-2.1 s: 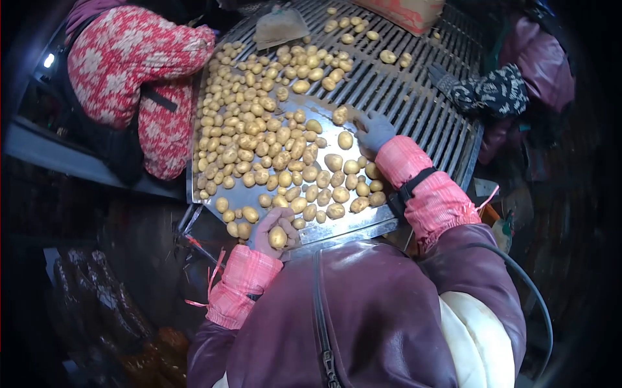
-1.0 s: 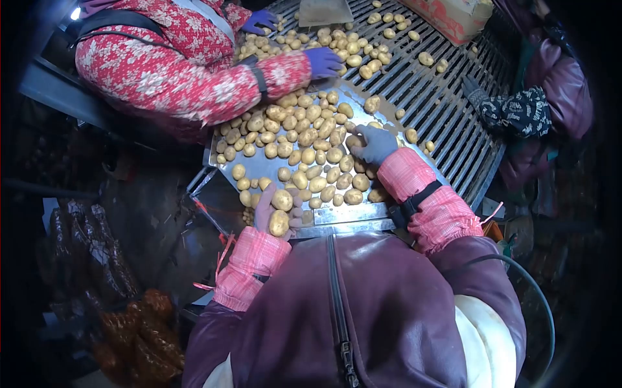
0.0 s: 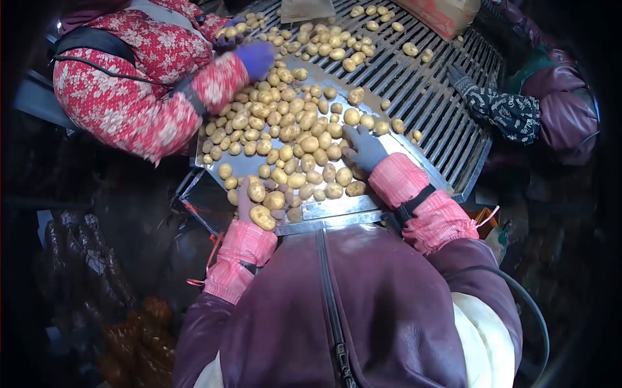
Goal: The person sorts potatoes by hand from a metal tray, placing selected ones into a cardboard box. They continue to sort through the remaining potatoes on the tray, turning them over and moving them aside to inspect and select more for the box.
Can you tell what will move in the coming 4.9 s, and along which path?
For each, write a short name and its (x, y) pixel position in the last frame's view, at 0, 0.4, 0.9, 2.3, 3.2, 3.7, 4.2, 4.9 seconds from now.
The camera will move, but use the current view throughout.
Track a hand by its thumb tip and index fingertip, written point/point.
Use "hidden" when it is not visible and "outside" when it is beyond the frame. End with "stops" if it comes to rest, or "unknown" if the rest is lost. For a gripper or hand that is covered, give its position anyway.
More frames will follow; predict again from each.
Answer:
oblong yellow potato: (262, 217) (262, 221) (260, 221) (267, 210) (270, 209) (271, 211) (269, 216) (287, 242)
oval yellow potato: (257, 191) (258, 193) (258, 192) (262, 184) (268, 181) (270, 182) (269, 187) (276, 201)
round yellow potato: (274, 200) (276, 205) (276, 206) (280, 200) (285, 194) (286, 196) (284, 200) (288, 212)
left hand: (252, 175)/(272, 177) (246, 176)/(273, 186) (245, 175)/(273, 188) (248, 169)/(279, 178) (256, 162)/(287, 177) (257, 163)/(287, 179) (258, 168)/(284, 185) (275, 179)/(296, 200)
right hand: (347, 153)/(349, 129) (334, 194)/(321, 171) (338, 108)/(337, 95) (303, 86)/(298, 85) (320, 131)/(319, 125) (305, 154)/(303, 145) (357, 160)/(351, 153) (397, 217)/(393, 218)

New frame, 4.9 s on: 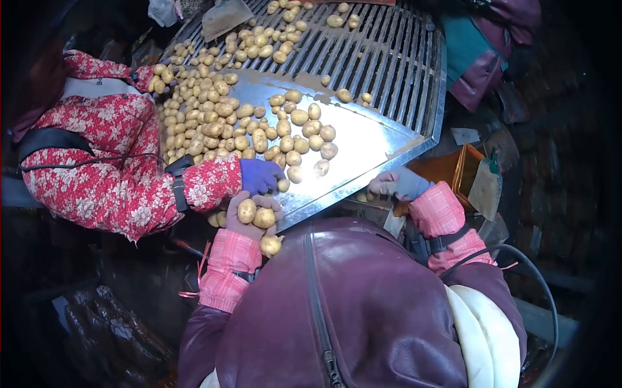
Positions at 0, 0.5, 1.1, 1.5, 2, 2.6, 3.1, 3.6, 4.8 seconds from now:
oval yellow potato: (247, 210) (235, 244) (254, 301) (256, 347) hidden hidden hidden hidden hidden
round yellow potato: (263, 217) (252, 248) (264, 293) (261, 338) hidden hidden hidden hidden hidden
left hand: (239, 190)/(264, 203) (219, 228)/(246, 238) (241, 304)/(252, 290) (247, 352)/(250, 338) outside outside (331, 366)/(332, 353) (277, 226)/(258, 207) (276, 208)/(259, 192)
right hand: (373, 184)/(370, 187) (331, 142)/(328, 136) (287, 201)/(281, 200) (292, 223)/(285, 213) (290, 206)/(286, 198) (290, 226)/(284, 213) (286, 230)/(286, 220) (328, 179)/(311, 148) (263, 50)/(262, 44)

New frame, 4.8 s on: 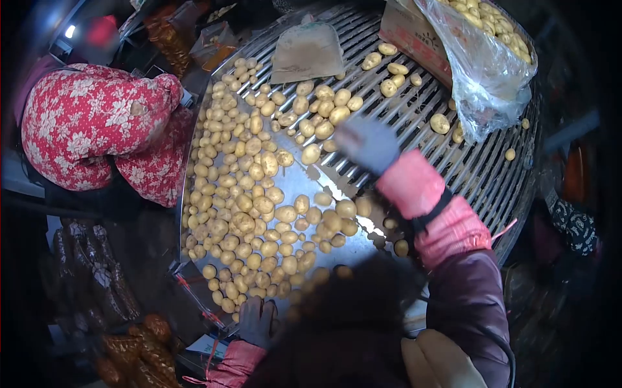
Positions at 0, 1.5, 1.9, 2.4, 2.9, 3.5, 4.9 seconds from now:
round yellow potato: hidden hidden hidden (245, 315) (239, 335) (220, 337) (223, 337)
oval yellow potato: hidden hidden hidden hidden (307, 265) (225, 311) (228, 314)
round yellow potato: hidden hidden hidden (297, 247) (297, 247) (275, 254) (223, 327)
left hand: (282, 324)/(271, 304) (277, 336)/(262, 306) (267, 334)/(251, 303) (226, 297)/(259, 300) (234, 307)/(257, 300) (212, 290)/(239, 304) (214, 297)/(251, 294)
right hand: (343, 140)/(345, 126) (358, 143)/(358, 129) (311, 218)/(308, 197) (236, 321)/(248, 284) (296, 275)/(301, 253) (287, 266)/(298, 241) (291, 171)/(281, 153)

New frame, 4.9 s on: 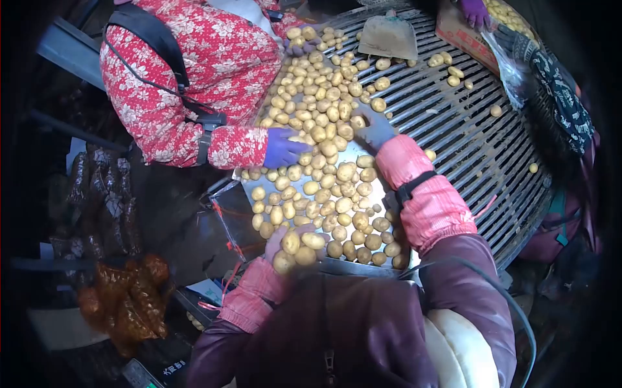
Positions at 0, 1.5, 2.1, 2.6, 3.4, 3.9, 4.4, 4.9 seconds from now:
round yellow potato: (284, 262) (218, 310) hidden hidden hidden hidden hidden hidden
oval yellow potato: (291, 242) (214, 294) hidden hidden hidden hidden hidden hidden
round yellow potato: (305, 255) (218, 313) hidden hidden hidden hidden hidden hidden
oblong yellow potato: (313, 240) (227, 285) hidden hidden hidden hidden hidden hidden
left hand: (283, 228)/(311, 227) (200, 286)/(222, 276) (192, 322)/(200, 315) (185, 296)/(186, 293) (314, 257)/(310, 236) (314, 258)/(311, 237) (313, 258)/(308, 234) (306, 239)/(305, 218)
right hand: (358, 130)/(352, 113) (363, 228)/(375, 212) (362, 230)/(373, 217) (411, 252)/(438, 233) (473, 234)/(491, 224) (480, 249)/(495, 231) (435, 245)/(450, 226) (414, 259)/(429, 246)

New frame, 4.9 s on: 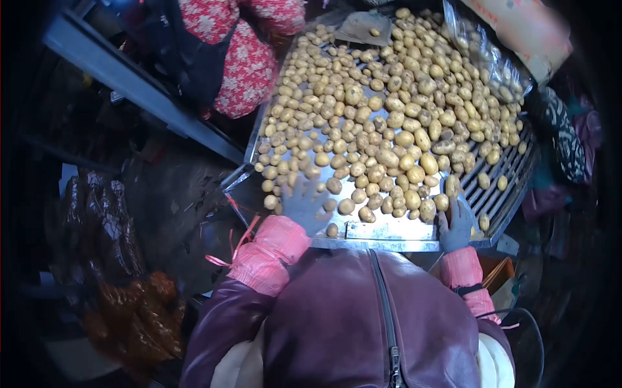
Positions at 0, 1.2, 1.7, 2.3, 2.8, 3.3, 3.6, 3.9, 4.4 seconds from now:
large oval potato: hidden hidden hidden (423, 161) (420, 175) (459, 210) (458, 207) (453, 207) (477, 220)
large yellow potato: hidden hidden hidden hidden (422, 204) (454, 235) (455, 230) (451, 233) (468, 240)
round yellow potato: hidden hidden hidden hidden hidden hidden hidden (385, 187) (460, 224)
left hand: (330, 213)/(326, 191) (319, 193)/(317, 177) (344, 228)/(346, 211) (345, 229)/(346, 211) (345, 231)/(346, 213) (388, 216)/(393, 187) (384, 197)/(387, 173) (393, 196)/(387, 175) (415, 150)/(416, 129)
right hand: (442, 215)/(453, 197) (428, 212)/(434, 199) (432, 191)/(439, 179) (414, 167)/(430, 152) (418, 183)/(421, 170) (472, 210)/(455, 205) (470, 207)/(451, 205) (467, 205)/(444, 202) (491, 218)/(467, 209)

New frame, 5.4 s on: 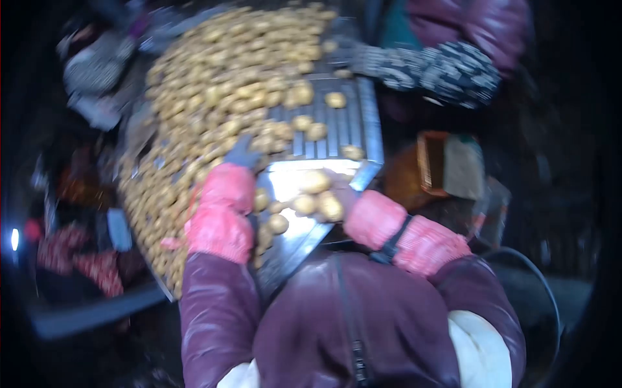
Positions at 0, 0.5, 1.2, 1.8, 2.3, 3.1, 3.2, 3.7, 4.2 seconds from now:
large oval potato: (313, 181) (433, 167) hidden hidden hidden hidden hidden hidden hidden
large yellow potato: (329, 206) (437, 193) hidden hidden hidden hidden hidden hidden hidden
round yellow potato: (304, 204) (419, 179) hidden hidden hidden hidden hidden hidden hidden
smooth oval potato: hidden hidden (361, 200) (429, 182) hidden hidden hidden hidden hidden
blemished long potato: hidden hidden (374, 176) (422, 163) hidden hidden hidden hidden hidden
large yellow potato: hidden hidden hidden hidden hidden (256, 208) (253, 206) (236, 288) (235, 305)
large round potato: hidden hidden hidden hidden hidden (280, 222) (280, 222) (273, 233) (233, 281)
left hand: (255, 153)/(250, 134) (257, 152)/(248, 143) (365, 161)/(369, 167) (381, 180)/(377, 169) (327, 234)/(325, 225) (261, 295)/(254, 286) (259, 299)/(252, 290) (220, 279)/(235, 272) (211, 279)/(234, 271)
right hand: (319, 167)/(298, 184) (444, 160)/(422, 163) (418, 160)/(395, 155) (439, 150)/(419, 156) (438, 149)/(437, 152) (261, 215)/(249, 205) (258, 213)/(247, 202) (267, 241)/(254, 228) (258, 255)/(246, 239)

